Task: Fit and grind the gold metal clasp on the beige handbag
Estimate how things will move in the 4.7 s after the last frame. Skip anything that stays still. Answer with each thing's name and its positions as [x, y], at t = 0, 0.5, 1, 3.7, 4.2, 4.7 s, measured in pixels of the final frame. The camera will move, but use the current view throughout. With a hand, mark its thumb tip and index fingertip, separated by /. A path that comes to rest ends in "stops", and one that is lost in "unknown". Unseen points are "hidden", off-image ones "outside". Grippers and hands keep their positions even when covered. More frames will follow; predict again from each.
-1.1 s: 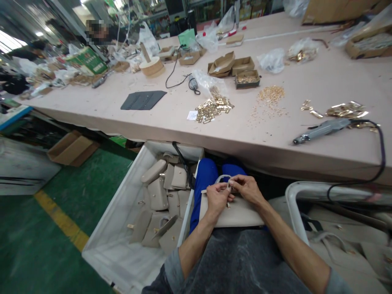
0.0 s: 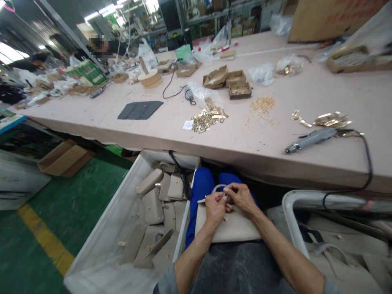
beige handbag: [228, 225] [225, 217] [227, 216] hidden hidden [231, 207]
gold metal clasp plate: hidden hidden hidden hidden [207, 127] [227, 180]
right hand: [223, 190]/[224, 195] [223, 185]/[226, 190] [262, 141]/[262, 144] [198, 139]/[202, 136] [206, 129]/[206, 127] [233, 177]/[228, 175]

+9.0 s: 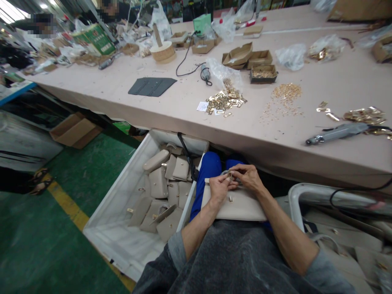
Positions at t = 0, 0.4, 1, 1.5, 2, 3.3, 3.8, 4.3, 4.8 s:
beige handbag: [234, 205] [233, 205] [234, 206] [233, 206] [234, 207] [238, 196] stops
grey corded electric rotary tool: [339, 133] [339, 133] [339, 133] [339, 133] [339, 133] [339, 133] [348, 130] [333, 124] [331, 122]
right hand: [231, 173]/[230, 172] [231, 172]/[231, 172] [229, 172]/[228, 173] [230, 172]/[226, 172] [231, 173]/[227, 171] [340, 134]/[343, 132] [348, 121]/[362, 129] [351, 109]/[347, 113] [343, 107]/[341, 116]

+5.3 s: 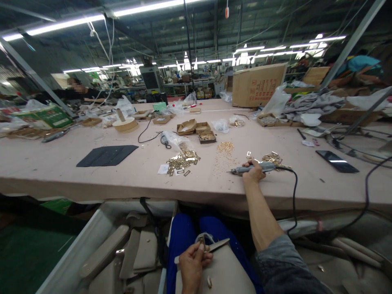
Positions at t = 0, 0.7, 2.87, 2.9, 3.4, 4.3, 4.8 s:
beige handbag: [214, 272] [214, 272] [228, 255] [226, 263] [216, 291] [212, 292] outside
grey corded electric rotary tool: [252, 169] [252, 169] [255, 190] [254, 192] [227, 223] [216, 226] [209, 225]
left hand: [205, 242]/[205, 243] [205, 242]/[205, 244] [207, 230]/[204, 232] [207, 230]/[204, 232] [205, 246]/[208, 252] stops
right hand: [254, 159]/[255, 164] [254, 158]/[255, 164] [267, 179]/[267, 183] [266, 182]/[266, 186] [217, 214]/[222, 214] [204, 219]/[207, 222] [192, 228]/[198, 228]

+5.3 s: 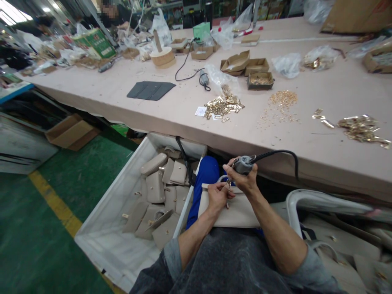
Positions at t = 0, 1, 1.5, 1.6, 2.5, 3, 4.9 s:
beige handbag: [229, 209] [233, 206] [234, 200] [234, 199] [235, 199] [236, 200] [233, 207]
grey corded electric rotary tool: [241, 167] [317, 152] [327, 125] [322, 126] [318, 124] [319, 126] [327, 133]
left hand: [231, 184]/[233, 188] [234, 180]/[233, 178] stops
right hand: [224, 166]/[230, 167] [322, 139]/[323, 141] [336, 112]/[340, 119] [332, 113]/[336, 120] [325, 112]/[328, 118] [327, 113]/[330, 118] [342, 114]/[339, 123]

